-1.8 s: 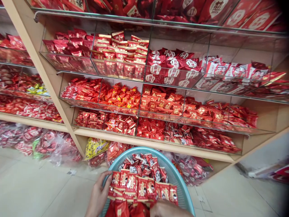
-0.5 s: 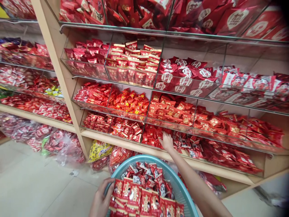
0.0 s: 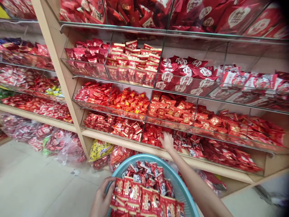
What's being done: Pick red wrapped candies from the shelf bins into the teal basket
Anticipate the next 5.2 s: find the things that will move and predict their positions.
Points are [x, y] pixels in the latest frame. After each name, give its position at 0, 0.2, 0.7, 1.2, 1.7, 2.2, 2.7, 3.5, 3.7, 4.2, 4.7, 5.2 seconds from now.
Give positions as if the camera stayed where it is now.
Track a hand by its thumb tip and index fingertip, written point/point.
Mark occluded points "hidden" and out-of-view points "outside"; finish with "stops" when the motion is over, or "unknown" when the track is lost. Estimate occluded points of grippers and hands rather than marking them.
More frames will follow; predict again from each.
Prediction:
teal plastic basket: [150, 200] [150, 203] [150, 209] [150, 208] [151, 206] [149, 202] [150, 199] [149, 200] [150, 202] [150, 208] stops
red wrapped candy: hidden [162, 139] [144, 191] outside hidden hidden hidden hidden hidden hidden hidden hidden
red wrapped candy: hidden hidden hidden hidden hidden hidden hidden [152, 139] [154, 139] [154, 180] outside hidden
right hand: [161, 137]/[161, 133] [163, 138]/[161, 138] [149, 185]/[152, 190] outside outside [154, 151]/[153, 152] [150, 142]/[152, 142] [154, 138]/[155, 142] [158, 141]/[158, 144] [162, 172]/[159, 173] outside outside

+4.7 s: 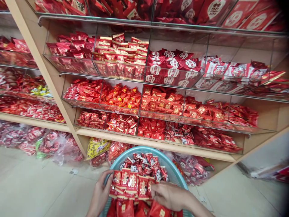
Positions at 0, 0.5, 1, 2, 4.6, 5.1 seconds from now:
teal plastic basket: [147, 193] [147, 191] [146, 188] [145, 185] [147, 192] [147, 191]
right hand: [158, 198]/[154, 202] [154, 212]/[148, 213] [154, 138]/[154, 141] [151, 132]/[150, 132] unknown

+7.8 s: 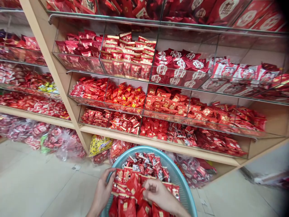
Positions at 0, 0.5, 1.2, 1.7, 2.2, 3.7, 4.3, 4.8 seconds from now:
teal plastic basket: [148, 192] [148, 192] [148, 190] [147, 187] [147, 184] [148, 193] stops
red wrapped candy: [136, 186] [125, 206] hidden hidden hidden hidden hidden hidden
red wrapped candy: hidden hidden hidden hidden hidden [143, 202] [140, 208] [140, 211]
right hand: [142, 194]/[148, 195] outside outside [149, 144]/[151, 148] [150, 125]/[146, 122] [148, 194]/[153, 206] [146, 200]/[147, 202] [146, 203]/[147, 198]

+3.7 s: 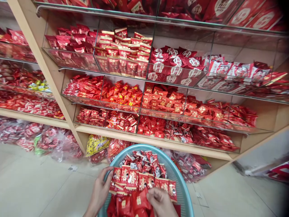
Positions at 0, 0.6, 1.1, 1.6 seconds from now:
red wrapped candy: [141, 200] [138, 205] stops
right hand: [146, 191]/[151, 202] [144, 197]/[145, 199] [144, 200]/[145, 195] [188, 191]/[190, 185]

